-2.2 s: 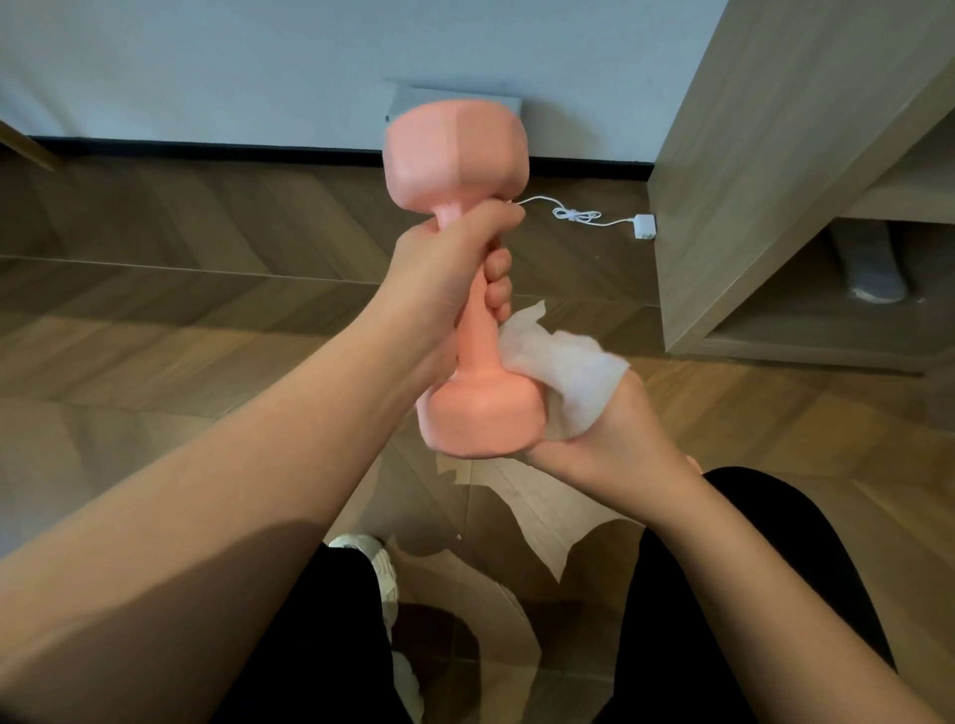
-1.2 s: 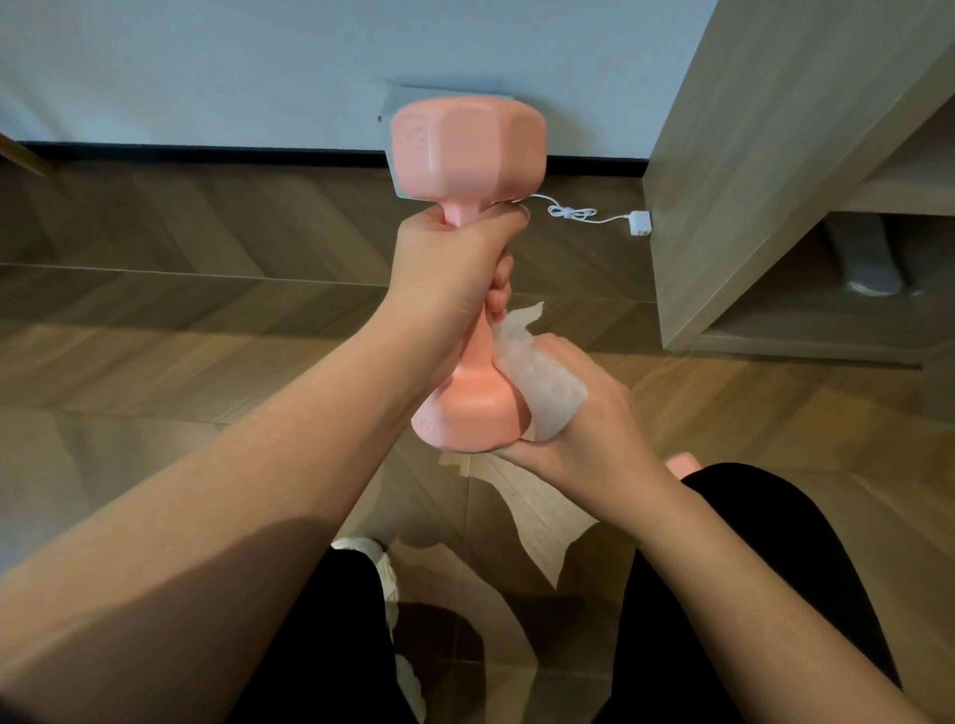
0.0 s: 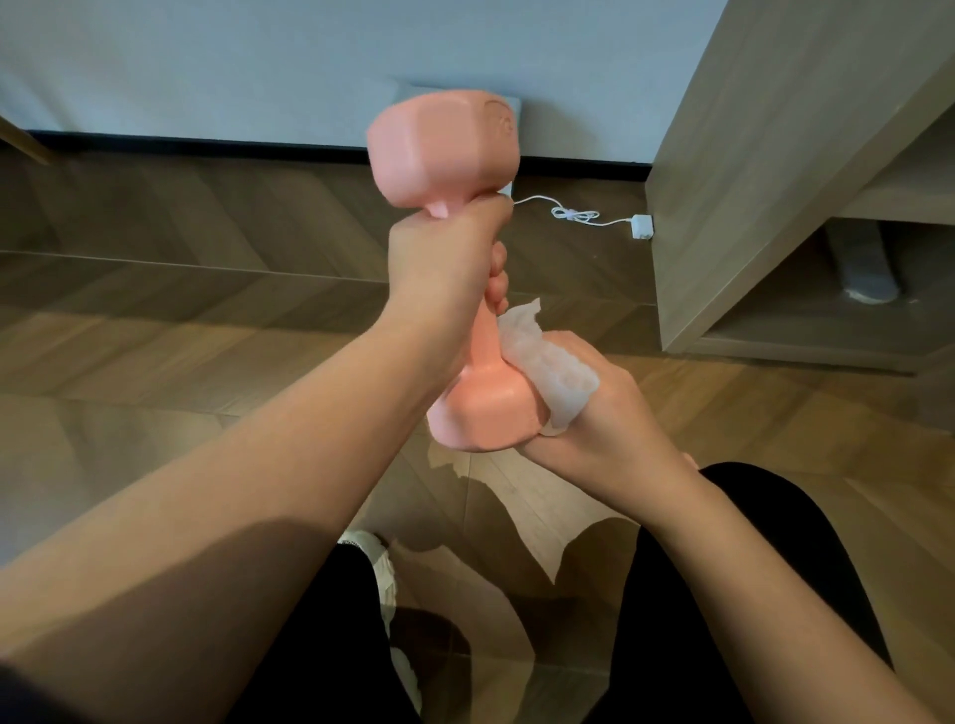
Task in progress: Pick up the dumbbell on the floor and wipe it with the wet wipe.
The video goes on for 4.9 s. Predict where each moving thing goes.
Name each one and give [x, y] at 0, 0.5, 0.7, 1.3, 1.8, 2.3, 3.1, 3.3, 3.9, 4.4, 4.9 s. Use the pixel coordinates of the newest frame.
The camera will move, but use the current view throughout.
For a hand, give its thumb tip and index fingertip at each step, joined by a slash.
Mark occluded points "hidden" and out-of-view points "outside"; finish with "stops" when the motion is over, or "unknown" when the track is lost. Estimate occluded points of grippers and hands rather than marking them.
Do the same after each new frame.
pink dumbbell: [467, 276] [485, 274] [484, 269] [472, 281] [489, 270] [487, 271] [462, 256] [476, 261] [478, 259] [505, 274] [498, 275]
white wet wipe: [548, 367] [601, 363] [597, 361] [570, 376] [611, 353] [573, 354] [554, 352] [544, 361] [516, 375] [521, 394] [529, 394]
left hand: [508, 213]/[483, 234] [529, 178]/[501, 222] [529, 187]/[492, 220] [508, 215]/[494, 231] [532, 192]/[489, 220] [528, 216]/[504, 232] [495, 202]/[479, 214] [509, 209]/[496, 220] [524, 212]/[504, 221] [549, 225]/[530, 243] [561, 222]/[523, 238]
right hand: [491, 426]/[493, 351] [506, 441]/[507, 359] [502, 434]/[507, 361] [492, 426]/[496, 347] [514, 423]/[525, 357] [498, 427]/[501, 344] [532, 359]/[513, 329] [522, 354]/[491, 346] [488, 406]/[489, 355] [473, 411]/[474, 358] [483, 423]/[471, 367]

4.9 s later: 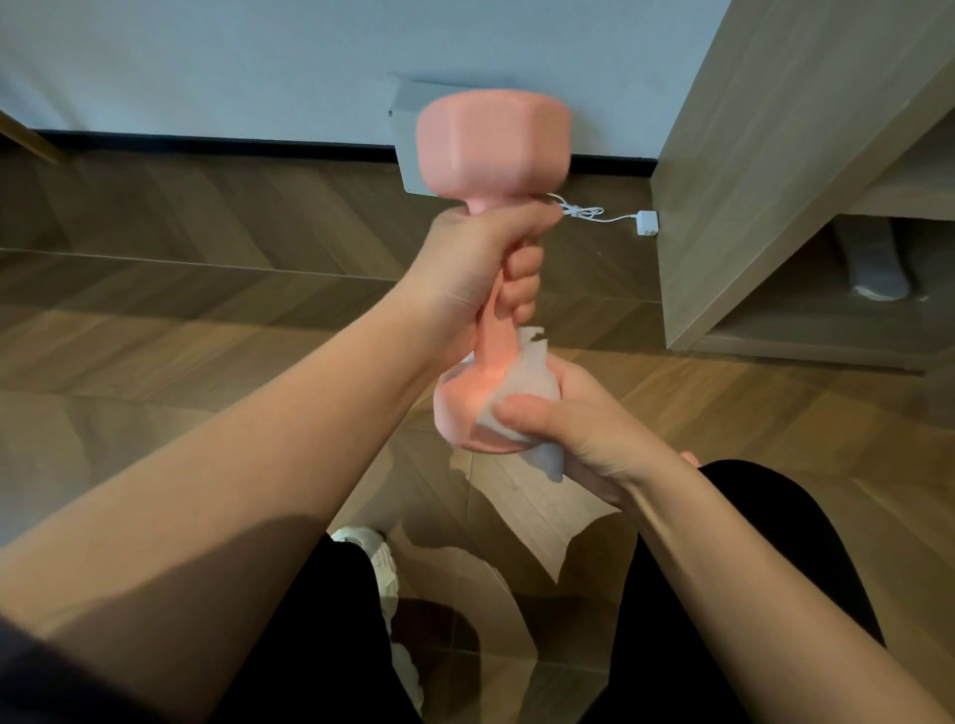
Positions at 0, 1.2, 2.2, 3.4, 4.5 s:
pink dumbbell: [494, 276] [511, 282] [498, 258] [506, 255] [536, 267]
white wet wipe: [525, 396] [534, 414] [518, 376] [532, 374] [554, 393]
left hand: [558, 222]/[519, 240] [601, 236]/[536, 257] [559, 210]/[518, 232] [571, 210]/[530, 241] [610, 220]/[568, 241]
right hand: [478, 425]/[468, 369] [518, 436]/[449, 391] [459, 416]/[479, 353] [468, 420]/[468, 365] [493, 432]/[479, 372]

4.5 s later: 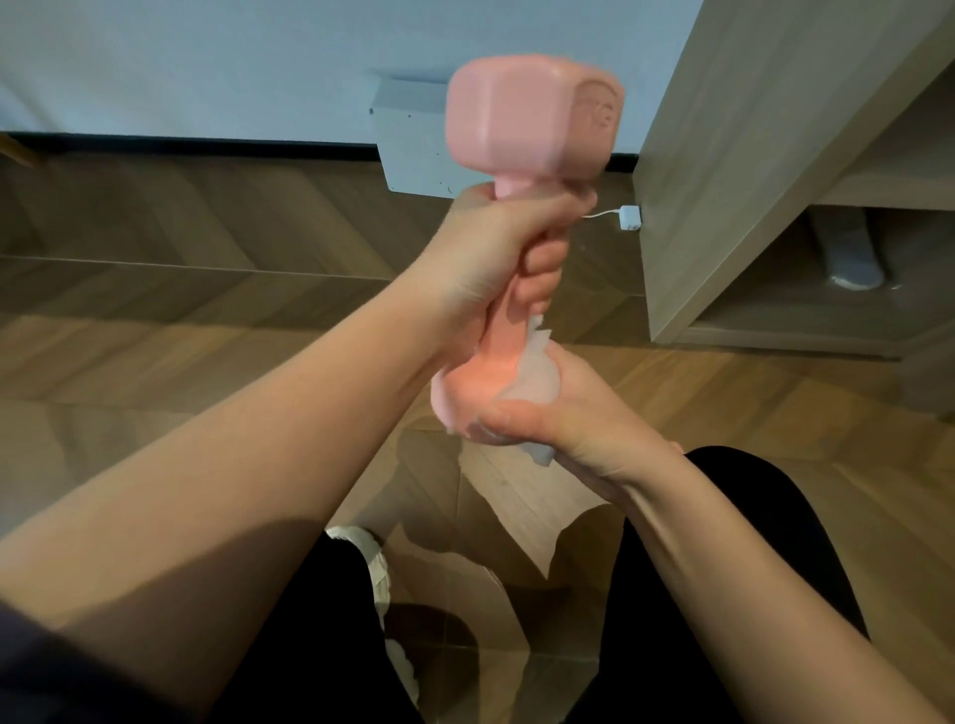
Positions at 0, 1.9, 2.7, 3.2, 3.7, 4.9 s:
pink dumbbell: [512, 258] [512, 239] [465, 313] [463, 342] [465, 346] [434, 453]
white wet wipe: [533, 382] [534, 387] [655, 198] [559, 221] [566, 175] [492, 367]
left hand: [584, 210]/[541, 231] [571, 206]/[532, 224] [524, 303]/[510, 277] [540, 310]/[524, 311] [528, 294]/[520, 312] [500, 416]/[498, 431]
right hand: [474, 423]/[459, 363] [510, 336]/[492, 300] [659, 177]/[596, 237] [548, 229]/[511, 182] [572, 167]/[505, 179] [473, 290]/[451, 317]

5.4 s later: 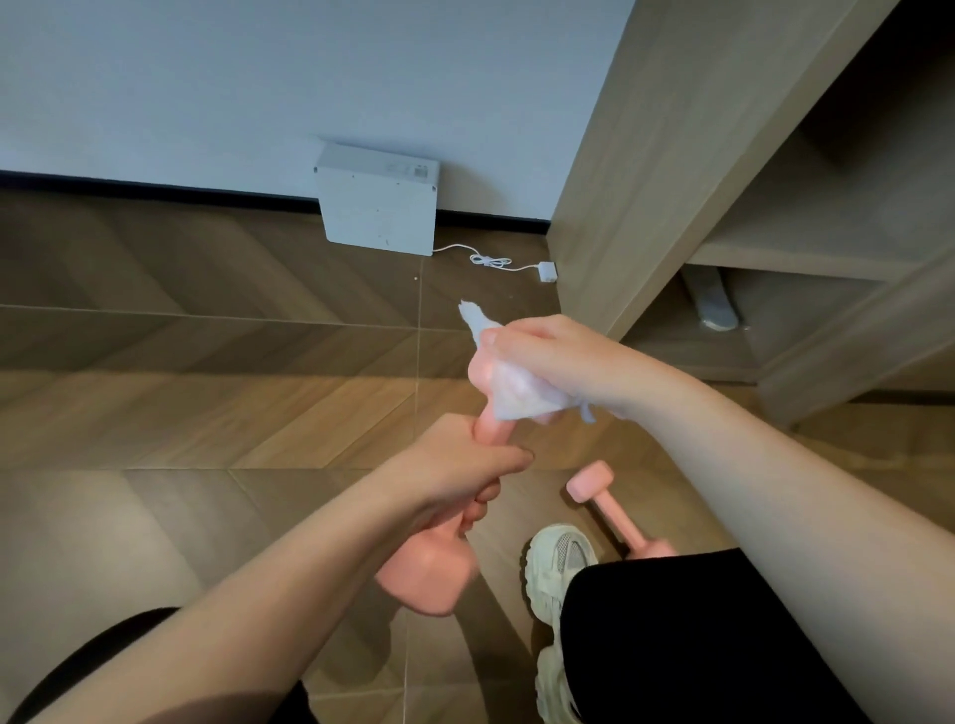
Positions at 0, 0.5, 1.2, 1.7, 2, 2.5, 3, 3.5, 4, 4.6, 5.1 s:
pink dumbbell: [470, 470] [411, 393] [403, 443] [391, 426] [390, 412] [403, 392] [390, 419] [382, 450] [396, 465] [396, 479] [381, 455]
white wet wipe: [518, 376] [507, 322] [458, 361] [459, 368] [481, 346] [497, 352] [476, 358] [482, 386] [481, 403] [451, 400] [462, 388]
left hand: [523, 465]/[500, 468] [448, 395]/[434, 400] [429, 440]/[417, 444] [427, 429]/[414, 435] [427, 399]/[415, 406] [412, 394]/[422, 392] [416, 416]/[401, 421] [416, 446]/[399, 454] [422, 462]/[406, 470] [425, 475]/[409, 481] [416, 446]/[399, 449]
right hand: [481, 340]/[478, 378] [459, 317]/[470, 337] [448, 329]/[428, 353] [448, 329]/[432, 350] [474, 332]/[447, 350] [479, 319]/[477, 363] [468, 334]/[453, 364] [473, 349]/[451, 370] [477, 348]/[447, 327] [442, 406]/[414, 366] [448, 380]/[433, 366]

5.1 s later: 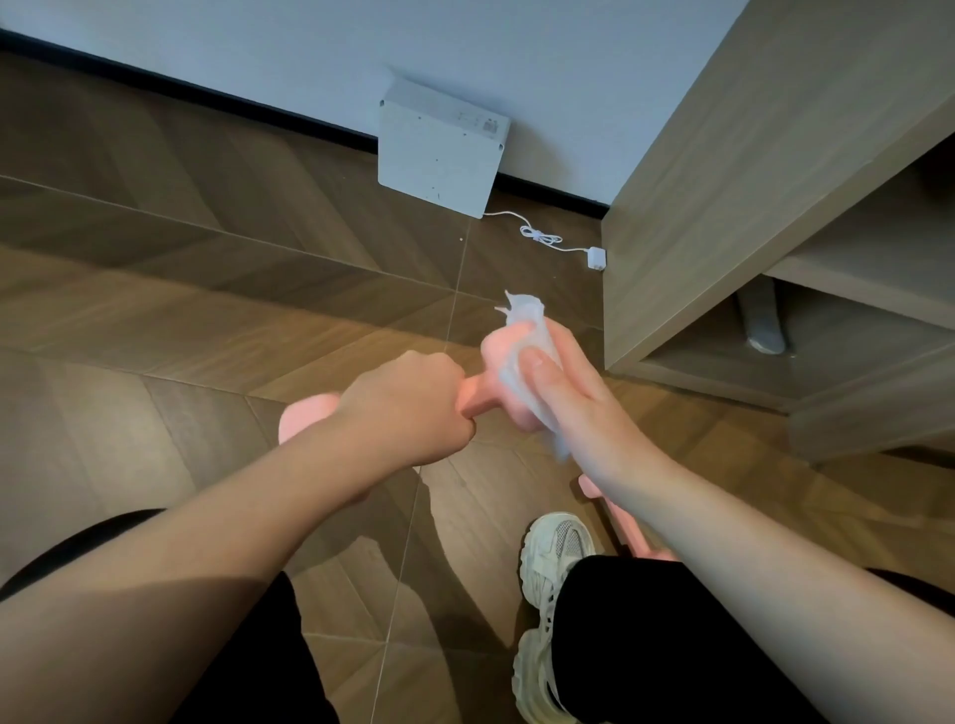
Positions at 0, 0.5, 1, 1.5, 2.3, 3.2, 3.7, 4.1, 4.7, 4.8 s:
pink dumbbell: [421, 412] [420, 416] [417, 399] [418, 390] [412, 389] [416, 382] [433, 429] [407, 395] [421, 415] [428, 429]
white wet wipe: [528, 358] [526, 367] [525, 367] [517, 361] [519, 356] [533, 376] [506, 362] [523, 371] [524, 360] [521, 357]
left hand: [457, 410]/[441, 410] [452, 412]/[441, 409] [443, 392]/[444, 391] [450, 397]/[435, 395] [453, 380]/[436, 387] [454, 379]/[450, 377] [482, 433]/[469, 433] [457, 377]/[444, 384] [475, 407]/[460, 411] [484, 426]/[467, 432]
right hand: [518, 347]/[498, 329] [514, 350]/[497, 342] [520, 337]/[499, 337] [500, 342]/[491, 320] [504, 343]/[485, 318] [509, 348]/[494, 342] [493, 350]/[477, 335] [503, 325]/[485, 349] [514, 343]/[491, 348] [515, 346]/[486, 345]

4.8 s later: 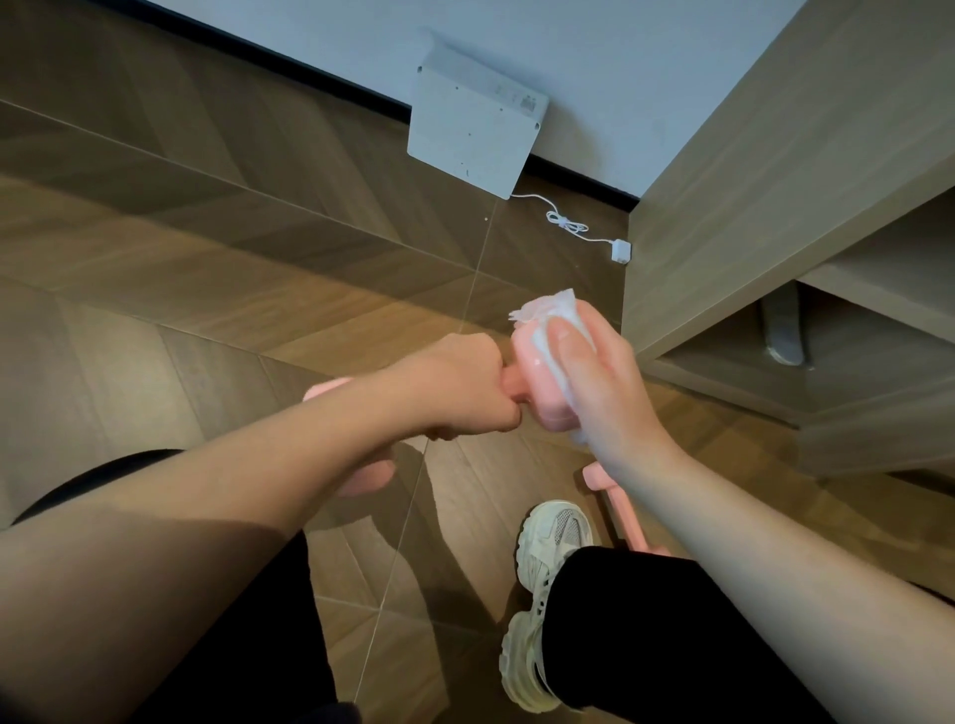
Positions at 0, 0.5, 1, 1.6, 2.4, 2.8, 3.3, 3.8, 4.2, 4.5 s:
pink dumbbell: [448, 400] [442, 389] [448, 376] [462, 405] [443, 384] [439, 387] [450, 385] [442, 416] [420, 394] [418, 412]
white wet wipe: [554, 334] [557, 347] [604, 319] [555, 339] [567, 378] [555, 349] [566, 385] [531, 358] [520, 356] [507, 361]
left hand: [504, 403]/[487, 408] [496, 376]/[485, 380] [498, 367]/[481, 368] [505, 404]/[489, 406] [485, 375]/[494, 381] [483, 376]/[483, 380] [483, 370]/[499, 382] [487, 433]/[474, 426] [466, 383]/[449, 387] [466, 398]/[447, 402]
right hand: [550, 323]/[518, 320] [549, 329]/[519, 328] [572, 281]/[540, 292] [555, 312]/[519, 313] [534, 328]/[506, 348] [532, 340]/[520, 338] [551, 317]/[511, 360] [507, 358]/[507, 315] [509, 329]/[497, 330] [503, 350]/[489, 342]

